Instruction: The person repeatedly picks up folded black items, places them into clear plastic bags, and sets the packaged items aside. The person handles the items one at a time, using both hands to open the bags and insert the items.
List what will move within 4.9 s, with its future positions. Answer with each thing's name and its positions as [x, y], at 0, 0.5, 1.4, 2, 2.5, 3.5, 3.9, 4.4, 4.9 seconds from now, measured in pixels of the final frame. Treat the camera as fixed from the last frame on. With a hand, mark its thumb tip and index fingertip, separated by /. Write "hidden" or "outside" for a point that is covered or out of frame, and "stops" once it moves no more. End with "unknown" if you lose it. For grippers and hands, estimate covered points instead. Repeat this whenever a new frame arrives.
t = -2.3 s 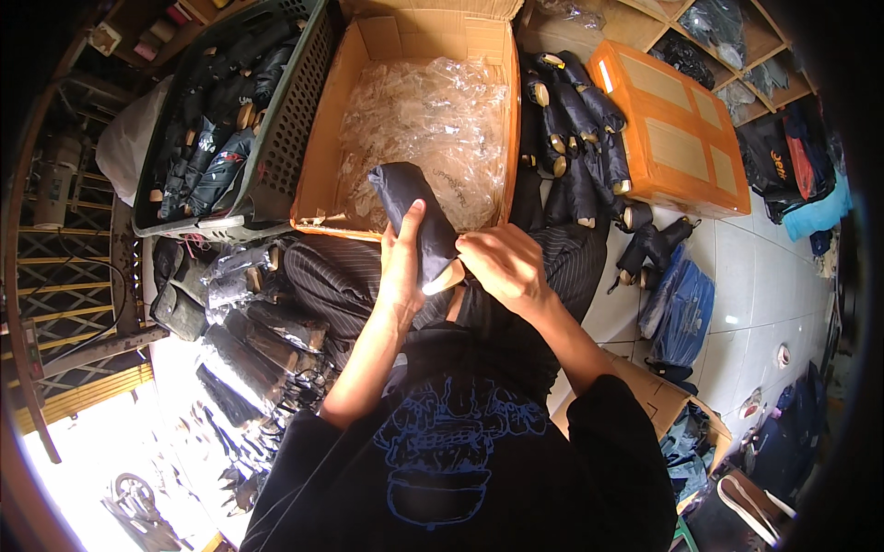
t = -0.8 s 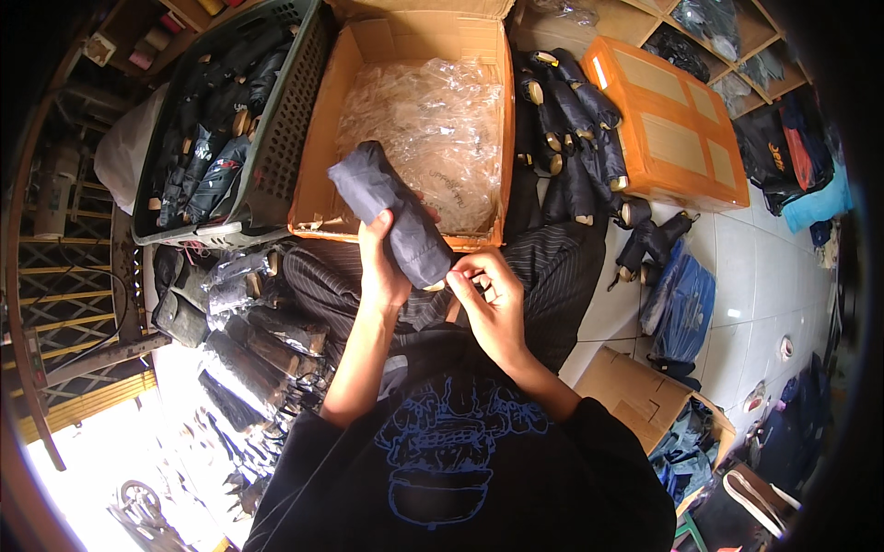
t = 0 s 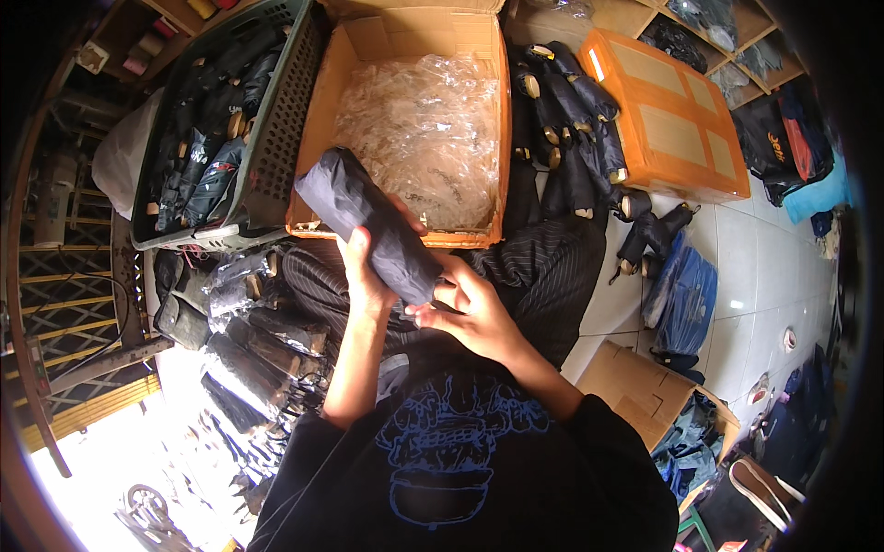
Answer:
folded black umbrella in sleeve: [369, 226] [414, 246] [530, 268] [525, 233] [509, 233] [512, 262] [504, 273] [496, 277] [494, 280]
clear plastic bag: hidden hidden [427, 207] [426, 191] [426, 279] [435, 276] [439, 279] [435, 272] [426, 293]
left hand: [357, 234]/[384, 199] [439, 257]/[427, 221] [414, 221]/[430, 192] [430, 148]/[429, 149] [419, 202]/[427, 217] [417, 217]/[412, 222] [417, 221]/[426, 220] [430, 247]/[430, 244] [430, 266]/[413, 263]
right hand: [419, 314]/[423, 260] [442, 339]/[445, 248] [539, 261]/[520, 258] [536, 249]/[505, 224] [523, 252]/[490, 227] [526, 283]/[484, 255] [520, 291]/[481, 273] [508, 293]/[476, 275] [512, 292]/[475, 276]

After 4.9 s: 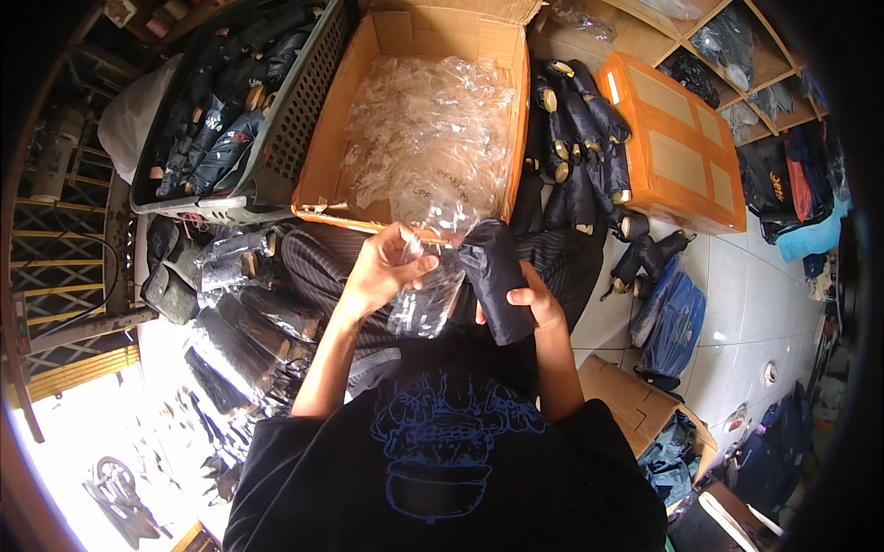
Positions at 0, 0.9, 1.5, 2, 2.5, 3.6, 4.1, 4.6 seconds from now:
folded black umbrella in sleeve: [497, 282] [507, 270] [508, 272] [504, 278] [487, 271] [487, 308] [477, 299] [463, 294]
clear plastic bag: [430, 287] [421, 285] [448, 274] [425, 262] [429, 255] [440, 217] [430, 216] [438, 218]
left hand: [436, 261]/[419, 256] [405, 204]/[398, 209] [444, 262]/[442, 262] [407, 241]/[408, 243] [443, 287]/[414, 237] [434, 280]/[447, 259] [441, 290]/[457, 275] [467, 269]/[461, 252]
right hand: [515, 295]/[478, 276] [518, 283]/[484, 260] [531, 274]/[479, 253] [520, 282]/[477, 266] [501, 267]/[471, 268] [496, 312]/[479, 267] [463, 307]/[479, 257] [450, 294]/[480, 257]

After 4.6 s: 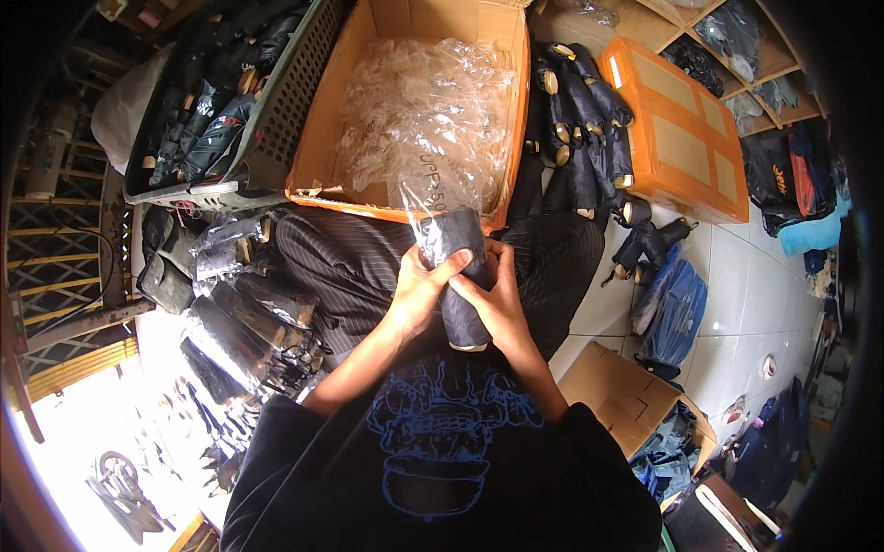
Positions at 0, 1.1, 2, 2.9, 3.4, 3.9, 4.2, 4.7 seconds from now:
folded black umbrella in sleeve: [461, 279] [435, 231] [248, 268] [237, 226] stops
clear plastic bag: [435, 200] [430, 229] [244, 268] [235, 224] stops
folded black umbrella in sleeve: [528, 186] hidden hidden [553, 188] [548, 174] [518, 211] [493, 204] [531, 230]
left hand: [466, 253]/[459, 235] [464, 271]/[459, 252] [278, 275]/[244, 275] [231, 234]/[224, 230] [315, 226]/[314, 213] [496, 283]/[511, 228] [492, 280]/[494, 243] [450, 173]/[448, 164]
right hand: [448, 278]/[479, 241] [441, 302]/[454, 271] [426, 279]/[425, 270] [546, 192]/[546, 190] [530, 170]/[554, 173] [540, 179]/[530, 176] [506, 185]/[476, 187] [567, 210]/[520, 202]

